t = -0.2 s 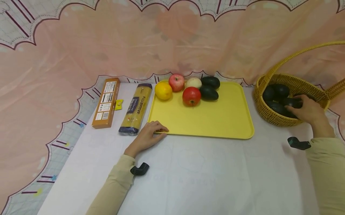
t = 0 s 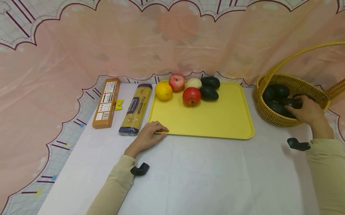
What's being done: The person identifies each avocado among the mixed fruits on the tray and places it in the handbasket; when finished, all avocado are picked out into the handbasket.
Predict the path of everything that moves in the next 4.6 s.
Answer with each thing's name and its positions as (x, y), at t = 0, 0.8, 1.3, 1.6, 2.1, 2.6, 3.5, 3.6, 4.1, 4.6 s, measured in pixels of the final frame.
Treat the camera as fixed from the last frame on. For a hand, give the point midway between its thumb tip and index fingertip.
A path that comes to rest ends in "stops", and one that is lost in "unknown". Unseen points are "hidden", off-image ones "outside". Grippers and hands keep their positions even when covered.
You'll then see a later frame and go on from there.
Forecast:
dark green avocado: (209, 94) (209, 94) (209, 94) (209, 94) (209, 94) (209, 94) (210, 97) (212, 97) (221, 95) (237, 97)
right hand: (288, 102) (280, 96) (259, 94) (246, 95) (227, 94) (215, 93) (208, 96) (210, 96) (218, 93) (236, 94)

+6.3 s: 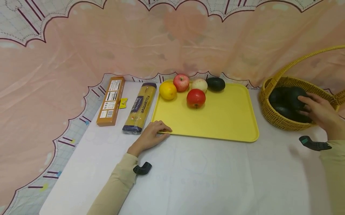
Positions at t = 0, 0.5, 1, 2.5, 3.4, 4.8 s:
dark green avocado: hidden (295, 95) (294, 96) (291, 102) stops

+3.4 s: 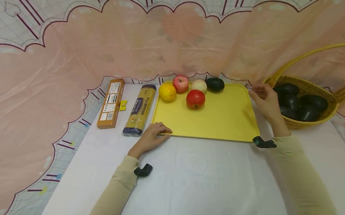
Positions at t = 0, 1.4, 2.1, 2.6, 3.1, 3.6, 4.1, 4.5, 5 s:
dark green avocado: (215, 85) (215, 84) (219, 83) (227, 82) (235, 89) (249, 96) (272, 97) (291, 95) (307, 92)
right hand: (247, 90) (215, 82) (219, 81) (226, 79) (234, 86) (249, 93) (273, 94) (293, 92) (309, 90)

